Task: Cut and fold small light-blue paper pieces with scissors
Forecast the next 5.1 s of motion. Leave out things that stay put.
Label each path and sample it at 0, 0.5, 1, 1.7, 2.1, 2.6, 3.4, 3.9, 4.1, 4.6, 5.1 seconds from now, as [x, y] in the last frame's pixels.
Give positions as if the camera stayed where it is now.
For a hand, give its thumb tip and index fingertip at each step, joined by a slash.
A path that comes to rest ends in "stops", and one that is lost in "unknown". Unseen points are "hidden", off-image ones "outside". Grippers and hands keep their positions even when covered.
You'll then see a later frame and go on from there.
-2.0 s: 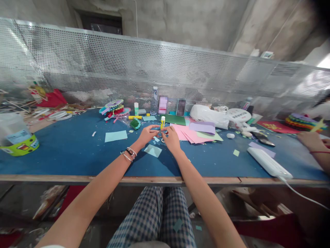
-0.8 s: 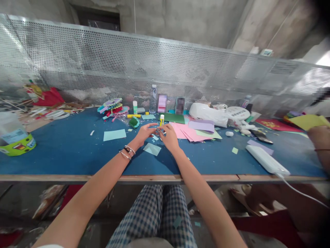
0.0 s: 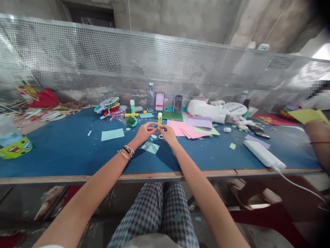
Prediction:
light-blue paper square: [151, 147] [151, 147] [151, 147] [151, 147] [151, 147] [149, 145] [152, 133] [156, 130] [156, 129] [154, 126] [157, 126]
tiny folded light-blue paper piece: [157, 128] [157, 129] [141, 123] [139, 123] [144, 129] hidden hidden hidden hidden hidden hidden
left hand: [158, 130]/[157, 125] [158, 128]/[156, 124] [144, 124]/[143, 124] [140, 124]/[140, 122] [145, 128]/[146, 127] [146, 129]/[149, 128] [147, 123]/[148, 124] [155, 127]/[158, 130] [153, 125]/[157, 132] [152, 126]/[154, 122] [158, 131]/[157, 124]
right hand: [158, 128]/[157, 129] [157, 129]/[157, 128] [167, 124]/[170, 122] [170, 122]/[173, 120] [160, 133]/[158, 131] [150, 152]/[148, 141] [153, 135]/[152, 132] [161, 131]/[156, 127] [158, 131]/[154, 127] [155, 132]/[153, 130] [162, 126]/[157, 128]

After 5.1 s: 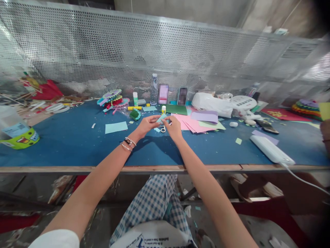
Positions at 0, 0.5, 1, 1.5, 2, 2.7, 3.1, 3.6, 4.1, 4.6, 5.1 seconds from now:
light-blue paper square: [161, 119] [164, 119] [165, 119] [162, 119] [162, 121] [160, 119] [159, 117] [154, 115] [152, 113] stops
left hand: [162, 124]/[161, 117] [163, 124]/[162, 117] [164, 123]/[164, 122] [160, 123]/[158, 128] [162, 126]/[159, 130] [160, 123]/[159, 127] [159, 117]/[156, 126] [155, 116]/[153, 127] [152, 115]/[151, 121] stops
right hand: [166, 119]/[161, 121] [167, 117]/[162, 124] [165, 118]/[166, 120] [161, 121]/[164, 120] [162, 121]/[168, 127] [162, 121]/[166, 127] [161, 120]/[159, 126] [165, 128]/[168, 123] [170, 130]/[168, 125] [171, 129]/[167, 127] [168, 133]/[167, 128]

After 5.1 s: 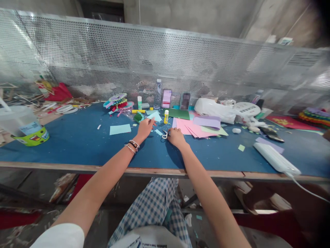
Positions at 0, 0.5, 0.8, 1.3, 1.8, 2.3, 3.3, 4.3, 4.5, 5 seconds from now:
white-handled scissors: [166, 134] [168, 122] [167, 122] [163, 126] [165, 128] stops
right hand: [170, 136]/[169, 132] [170, 121]/[167, 116] [169, 120]/[166, 118] [164, 130]/[160, 124] [163, 133]/[160, 127] [158, 133]/[163, 132] [158, 133]/[160, 132] stops

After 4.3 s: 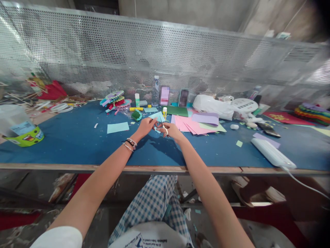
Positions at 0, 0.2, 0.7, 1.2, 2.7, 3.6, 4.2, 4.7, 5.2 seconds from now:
light-blue paper square: [158, 117] [158, 117] [158, 118] [157, 118] [158, 118] [151, 115] [159, 122] stops
left hand: [157, 118]/[156, 127] [157, 118]/[156, 127] [158, 118]/[156, 127] [157, 118]/[156, 127] [159, 119]/[157, 127] [154, 116]/[155, 121] [159, 125]/[157, 129] [157, 127]/[159, 130] [162, 125]/[163, 128]
right hand: [157, 129]/[159, 129] [157, 130]/[158, 129] [157, 130]/[158, 129] [156, 130]/[159, 130] [156, 130]/[158, 129] [161, 130]/[166, 119] [163, 126]/[163, 120] stops

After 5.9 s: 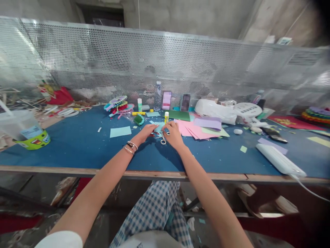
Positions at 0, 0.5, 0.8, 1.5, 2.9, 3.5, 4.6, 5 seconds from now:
right hand: [165, 132]/[161, 130] [163, 128]/[163, 128] [167, 124]/[168, 126] [165, 126]/[167, 125] [169, 123]/[168, 123] [163, 126]/[166, 126] [161, 128]/[159, 129] [164, 125]/[164, 125]

